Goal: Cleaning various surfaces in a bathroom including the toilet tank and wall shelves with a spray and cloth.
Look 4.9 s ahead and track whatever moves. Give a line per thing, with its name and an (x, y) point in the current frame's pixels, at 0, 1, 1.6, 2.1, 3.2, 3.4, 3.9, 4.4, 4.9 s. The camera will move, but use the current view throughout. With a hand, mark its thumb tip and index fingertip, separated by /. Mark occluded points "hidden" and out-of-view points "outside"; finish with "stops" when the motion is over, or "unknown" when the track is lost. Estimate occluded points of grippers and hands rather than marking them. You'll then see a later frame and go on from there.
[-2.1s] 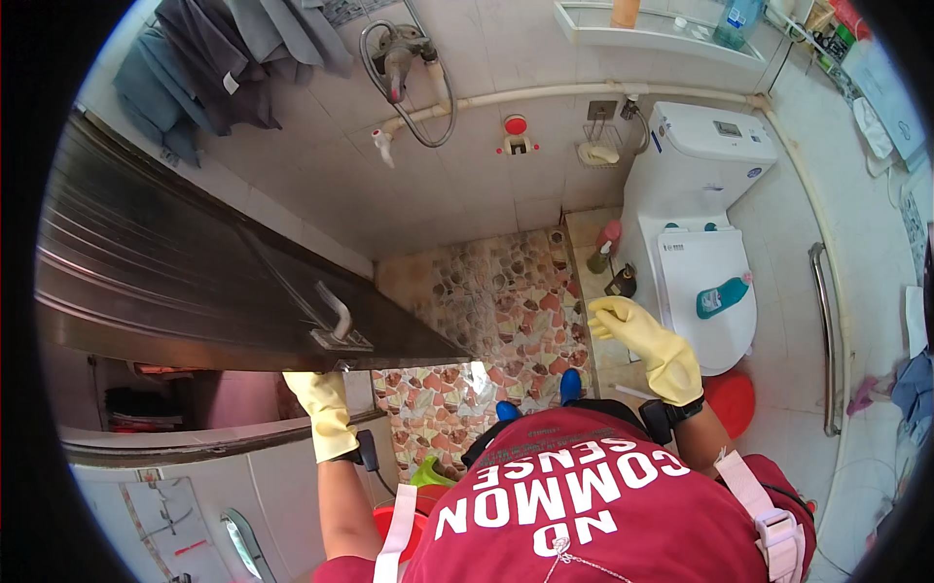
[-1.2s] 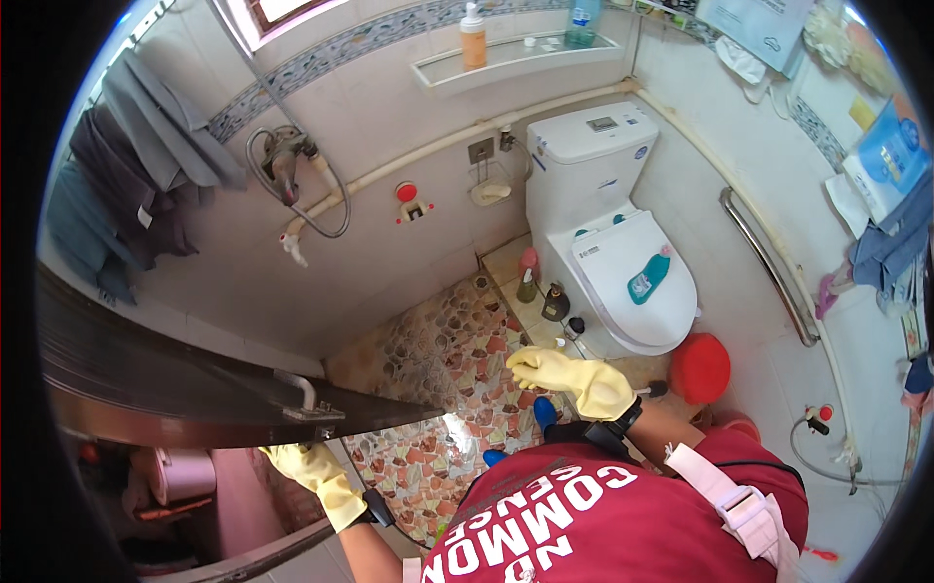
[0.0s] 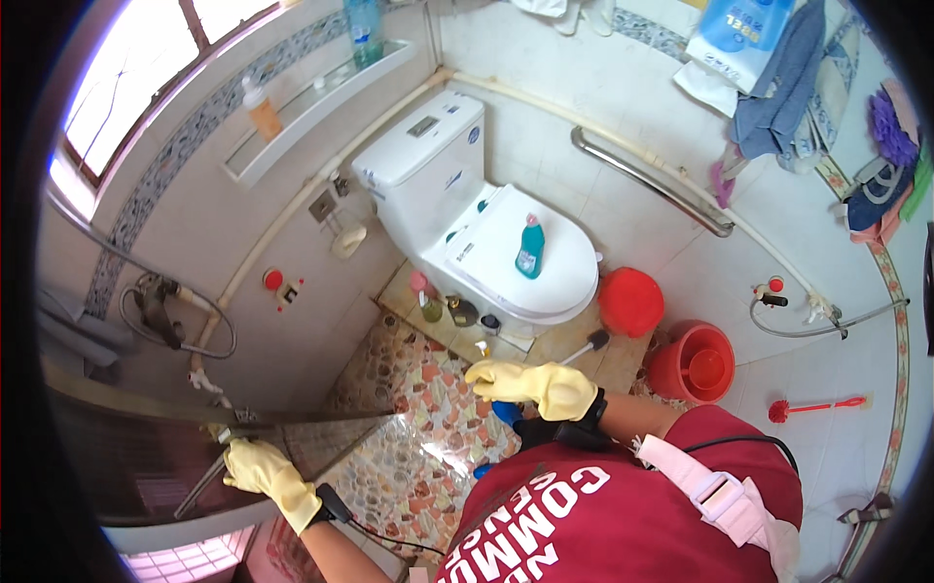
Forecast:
white disposable towels: (540, 7) (540, 7) (540, 7) outside (518, 27) (513, 95) (529, 6) (545, 43) (447, 173)
left hand: (248, 448)/(245, 451) (272, 438)/(255, 446) (339, 395)/(325, 401) (340, 364)/(330, 373) (333, 327)/(329, 332) (338, 306)/(335, 314) (357, 299)/(356, 301) (369, 281)/(370, 283) (412, 242)/(406, 218)
right hand: (474, 390)/(466, 382) (484, 306)/(487, 304) (546, 150)/(542, 155) (545, 19)/(535, 4) (539, 35)/(545, 38) (532, 83)/(539, 82) (530, 11)/(546, 21) (533, 69)/(546, 72) (459, 197)/(464, 199)

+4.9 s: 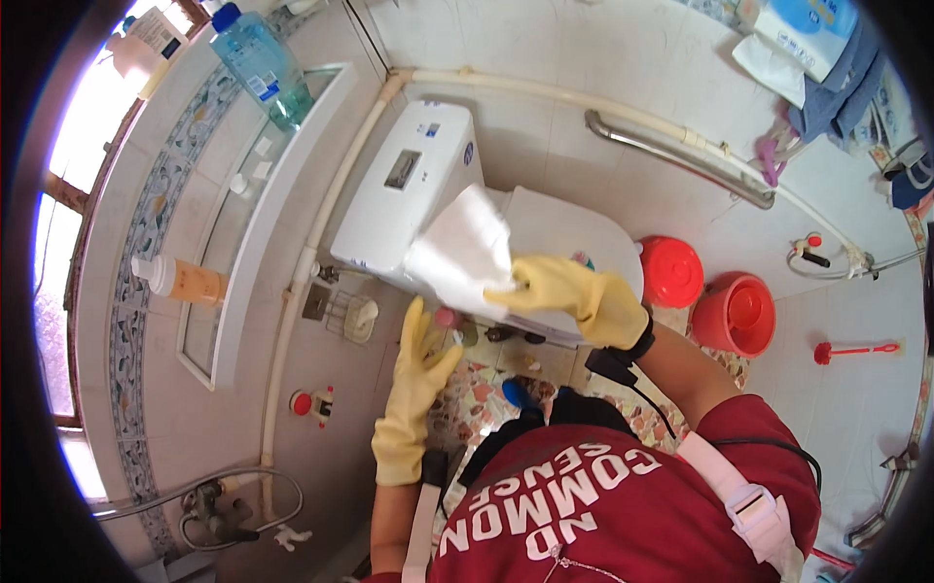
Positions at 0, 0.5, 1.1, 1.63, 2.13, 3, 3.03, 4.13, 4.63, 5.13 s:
white disposable towels: (464, 252) (581, 325) (680, 381) (734, 442) (805, 395) (820, 288) (821, 285) (827, 279) (785, 298) (675, 371)
left hand: (452, 353)/(429, 317) (552, 332)/(553, 320) (648, 351)/(636, 354) (686, 344)/(677, 344) (790, 309)/(781, 307) (853, 273)/(860, 263) (852, 271)/(858, 264) (843, 271)/(848, 257) (756, 307)/(748, 301) (564, 477)/(547, 467)
right hand: (496, 286)/(496, 274) (590, 354)/(577, 307) (679, 379)/(685, 370) (733, 454)/(735, 446) (798, 408)/(802, 397) (817, 295)/(814, 288) (817, 290)/(814, 283) (812, 286)/(814, 275) (790, 302)/(783, 290) (680, 357)/(665, 351)

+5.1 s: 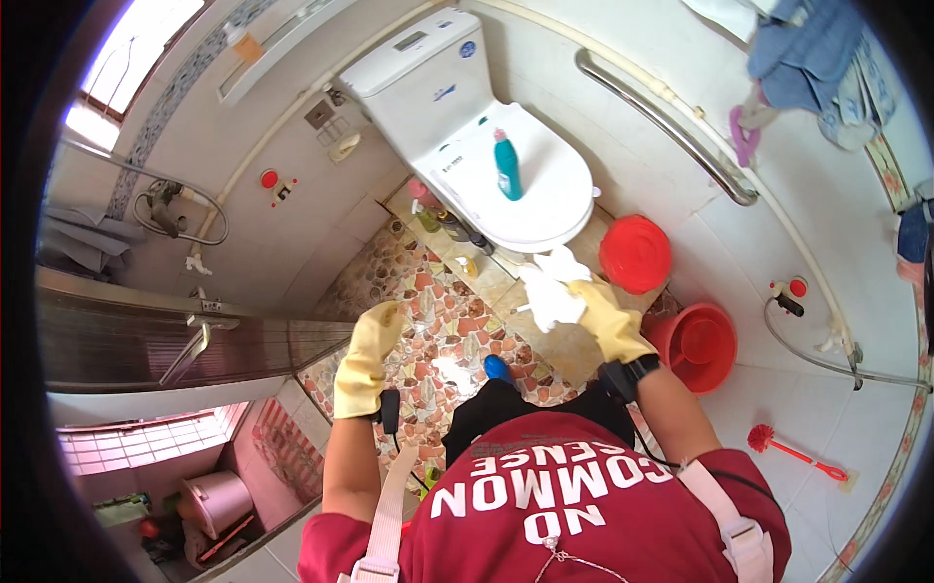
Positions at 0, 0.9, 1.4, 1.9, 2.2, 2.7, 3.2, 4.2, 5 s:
white disposable towels: (555, 287) (418, 36) (423, 41) (457, 37) (365, 75) (353, 87) (443, 20) (414, 29) (462, 24)
left hand: (398, 313)/(394, 299) (242, 272)/(240, 256) (256, 279)/(257, 270) (264, 268)/(268, 260) (273, 261)/(277, 254) (295, 190)/(300, 181) (361, 101)/(363, 78) (387, 107)/(384, 73) (395, 103)/(391, 71)
right hand: (572, 284)/(564, 275) (423, 54)/(421, 39) (418, 72)/(409, 60) (449, 62)/(442, 50) (365, 97)/(363, 83) (365, 92)/(359, 87) (439, 37)/(443, 40) (415, 43)/(406, 38) (453, 50)/(454, 32)

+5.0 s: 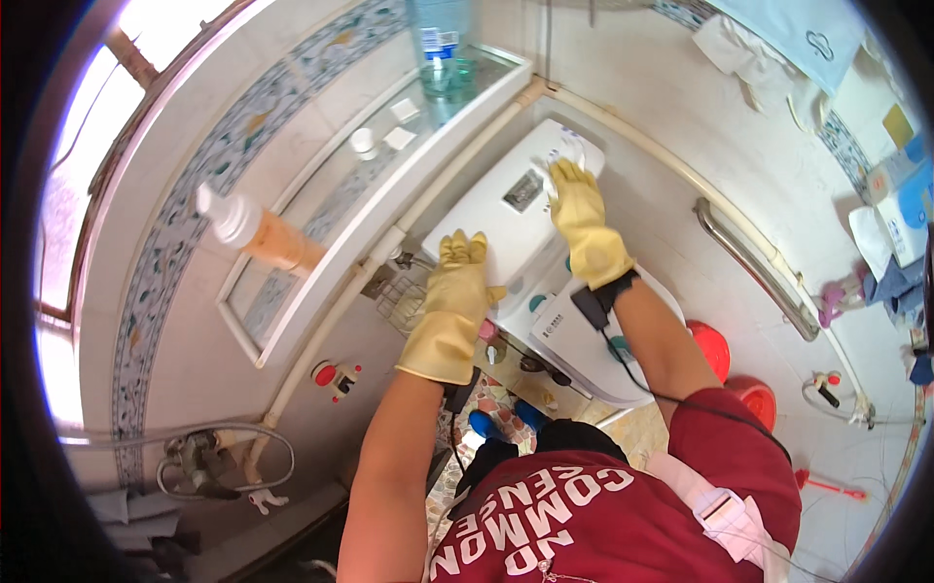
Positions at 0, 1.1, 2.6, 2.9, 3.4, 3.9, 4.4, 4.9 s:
white disposable towels: (562, 157) (384, 212) (297, 258) (271, 336) (306, 268) (362, 270) (252, 316) (231, 65)
orange bottle with white pump: (264, 235) (256, 230) (319, 376) (317, 381) (302, 464) (311, 483) (309, 471) (289, 487)
left hand: (495, 288)/(476, 234) (279, 214)/(262, 207) (332, 381)/(307, 355) (335, 390)/(310, 358) (327, 460)/(304, 441) (325, 480)/(282, 457) (331, 466)/(299, 446) (311, 484)/(273, 465)
right hand: (552, 198)/(552, 169) (422, 220)/(416, 190) (326, 238)/(308, 245) (297, 316)/(255, 325) (351, 284)/(306, 257) (366, 274)/(344, 258) (278, 291)/(257, 293) (203, 60)/(198, 39)

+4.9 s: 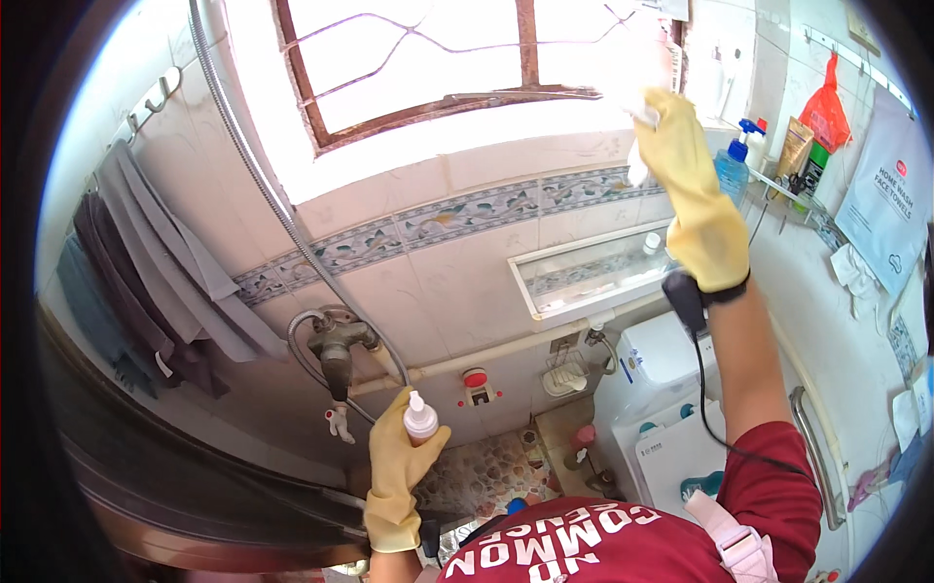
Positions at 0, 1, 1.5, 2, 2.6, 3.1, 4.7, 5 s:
white disposable towels: (641, 146) (468, 113) (576, 110) (462, 143) (620, 119) (606, 119) (644, 258) (672, 233)
orange bottle with white pump: (420, 423) (436, 427) (432, 424) (466, 404) (480, 325) (538, 260) stops
left hand: (446, 433)/(418, 399) (459, 438)/(434, 404) (459, 432)/(435, 403) (479, 412)/(460, 372) (508, 331)/(477, 292) (558, 258)/(522, 241) (579, 310)/(591, 289) (585, 312)/(595, 287)
right hand: (630, 127)/(628, 109) (476, 128)/(468, 122) (598, 136)/(580, 117) (498, 163)/(483, 150) (617, 147)/(621, 128) (629, 136)/(617, 127) (666, 258)/(649, 242) (684, 244)/(672, 228)

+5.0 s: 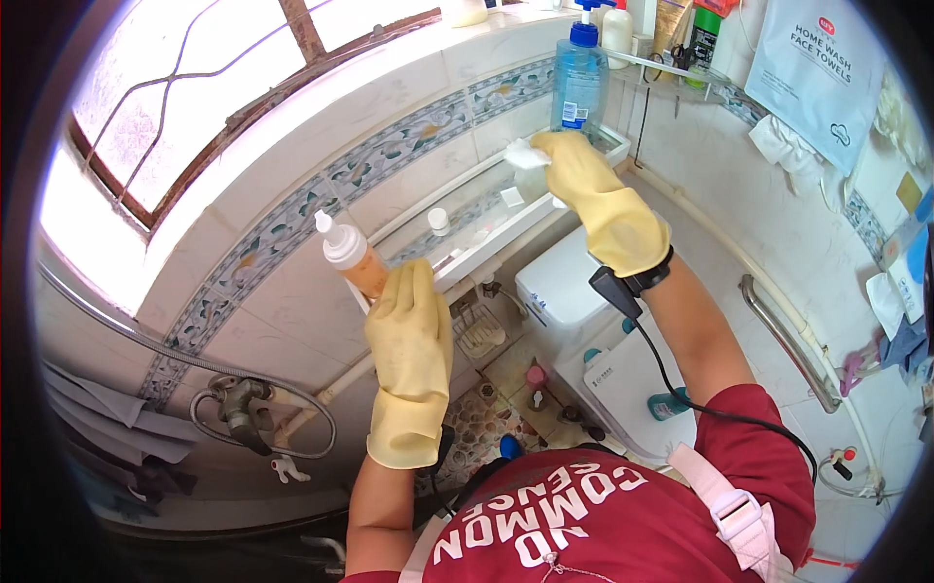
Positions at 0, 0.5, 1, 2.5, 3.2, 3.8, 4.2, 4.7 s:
white disposable towels: (527, 156) (491, 182) (502, 191) (605, 152) (552, 161) (542, 179) (544, 180) (548, 166)
large blue pump bottle: (579, 85) (579, 85) (579, 85) (579, 85) (508, 124) (495, 108) (514, 111) (507, 114)
left hand: (432, 294)/(430, 265) (432, 294)/(427, 263) (433, 295)/(427, 262) (433, 295)/(433, 265) (457, 273)/(455, 239) (523, 222)/(526, 179) (517, 233)/(519, 199) (516, 226)/(517, 189)
right hand: (545, 165)/(525, 151) (503, 183)/(491, 171) (532, 191)/(523, 184) (597, 128)/(590, 117) (562, 161)/(544, 153) (566, 175)/(546, 173) (582, 176)/(555, 164) (563, 161)/(544, 144)

